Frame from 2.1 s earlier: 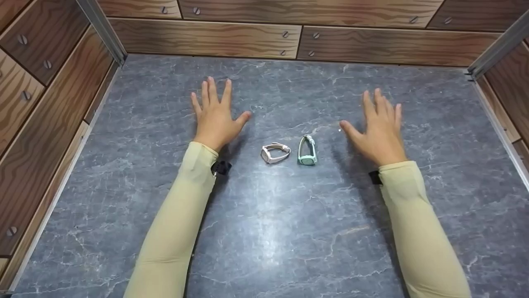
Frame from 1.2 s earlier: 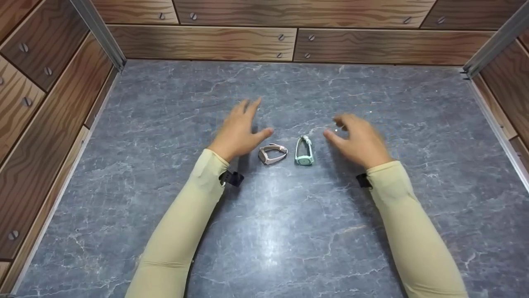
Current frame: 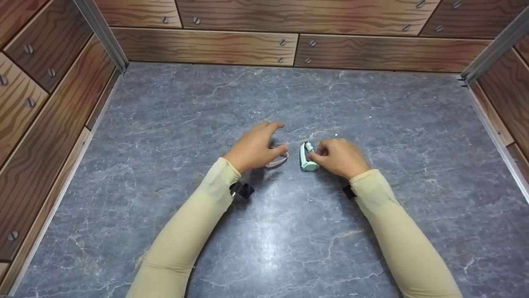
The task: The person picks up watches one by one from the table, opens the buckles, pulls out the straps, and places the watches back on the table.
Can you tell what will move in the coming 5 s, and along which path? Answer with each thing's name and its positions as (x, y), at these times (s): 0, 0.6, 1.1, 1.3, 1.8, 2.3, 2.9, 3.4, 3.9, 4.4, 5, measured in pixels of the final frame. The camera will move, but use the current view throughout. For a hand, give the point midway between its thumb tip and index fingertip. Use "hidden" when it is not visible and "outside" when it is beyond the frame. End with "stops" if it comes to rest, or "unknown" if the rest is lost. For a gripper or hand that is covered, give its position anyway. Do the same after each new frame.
mint green wristwatch: (308, 157) (326, 130) (311, 140) (304, 142) (306, 145) (305, 153) (303, 153) (300, 156) (303, 156) (304, 151) (305, 152)
right hand: (320, 161) (343, 132) (331, 144) (323, 144) (313, 148) (314, 156) (311, 158) (310, 162) (310, 159) (313, 155) (317, 155)

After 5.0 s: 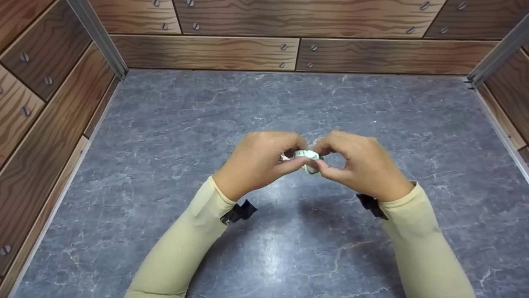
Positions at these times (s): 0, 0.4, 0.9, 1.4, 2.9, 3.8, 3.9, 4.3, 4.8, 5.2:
mint green wristwatch: (309, 160) (303, 162) (306, 160) (307, 153) (314, 144) (313, 154) (313, 152) (315, 147) (311, 154) (311, 147)
left hand: (314, 160) (313, 161) (319, 162) (314, 150) (316, 144) (316, 155) (317, 151) (317, 145) (319, 154) (316, 148)

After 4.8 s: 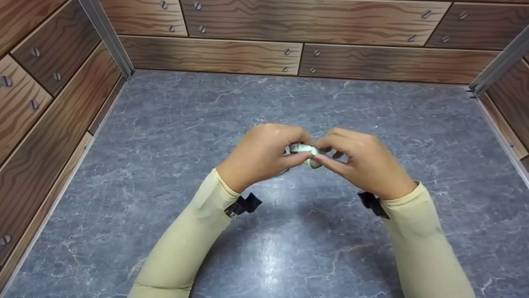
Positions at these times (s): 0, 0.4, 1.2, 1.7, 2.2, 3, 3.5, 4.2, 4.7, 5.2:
mint green wristwatch: (310, 154) (311, 147) (311, 149) (309, 154) (309, 153) (310, 151) (312, 153) (320, 153) (315, 151) (322, 152)
right hand: (320, 161) (322, 156) (320, 152) (317, 155) (318, 153) (320, 152) (321, 153) (326, 156) (319, 155) (329, 155)

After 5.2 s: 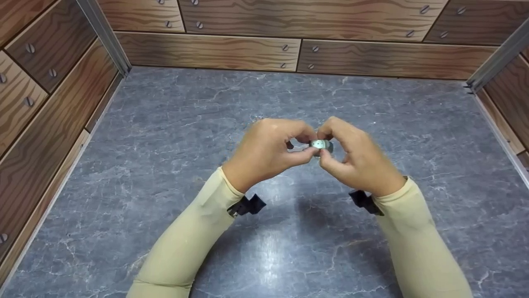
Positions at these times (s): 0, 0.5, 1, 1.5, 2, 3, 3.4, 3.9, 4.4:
mint green wristwatch: (321, 147) (317, 149) (316, 145) (314, 150) (321, 147) (321, 148) (314, 150) (311, 159) (314, 160)
left hand: (322, 149) (318, 145) (318, 144) (319, 147) (322, 144) (322, 143) (317, 145) (302, 154) (305, 152)
right hand: (328, 151) (322, 148) (320, 148) (323, 150) (327, 146) (324, 144) (320, 150) (314, 158) (318, 154)

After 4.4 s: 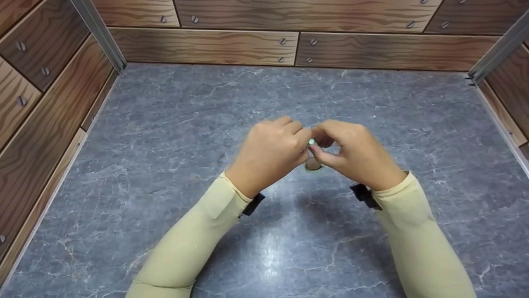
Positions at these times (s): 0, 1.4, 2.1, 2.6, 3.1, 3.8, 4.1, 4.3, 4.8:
mint green wristwatch: (312, 156) (309, 140) (312, 144) (311, 144) (309, 144) (309, 144) (311, 145) stops
left hand: (303, 148) (305, 139) (307, 140) (307, 140) (307, 141) (306, 136) (308, 137) (310, 141) (315, 140)

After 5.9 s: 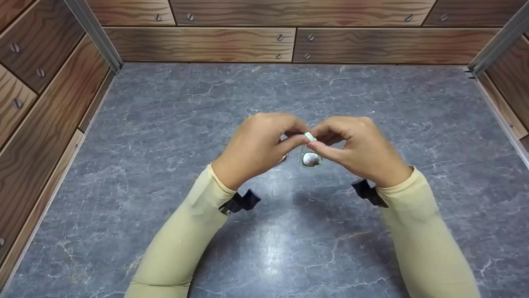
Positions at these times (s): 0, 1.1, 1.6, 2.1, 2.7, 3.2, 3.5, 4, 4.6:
mint green wristwatch: (311, 151) (313, 141) (313, 139) (312, 142) (314, 146) (315, 145) (321, 138) (319, 140) (314, 138)
left hand: (316, 142) (319, 137) (316, 137) (314, 130) (315, 123) (315, 126) (315, 119) (321, 129) (321, 132)
right hand: (313, 148) (318, 138) (320, 138) (317, 137) (319, 139) (321, 133) (328, 127) (323, 129) (320, 131)

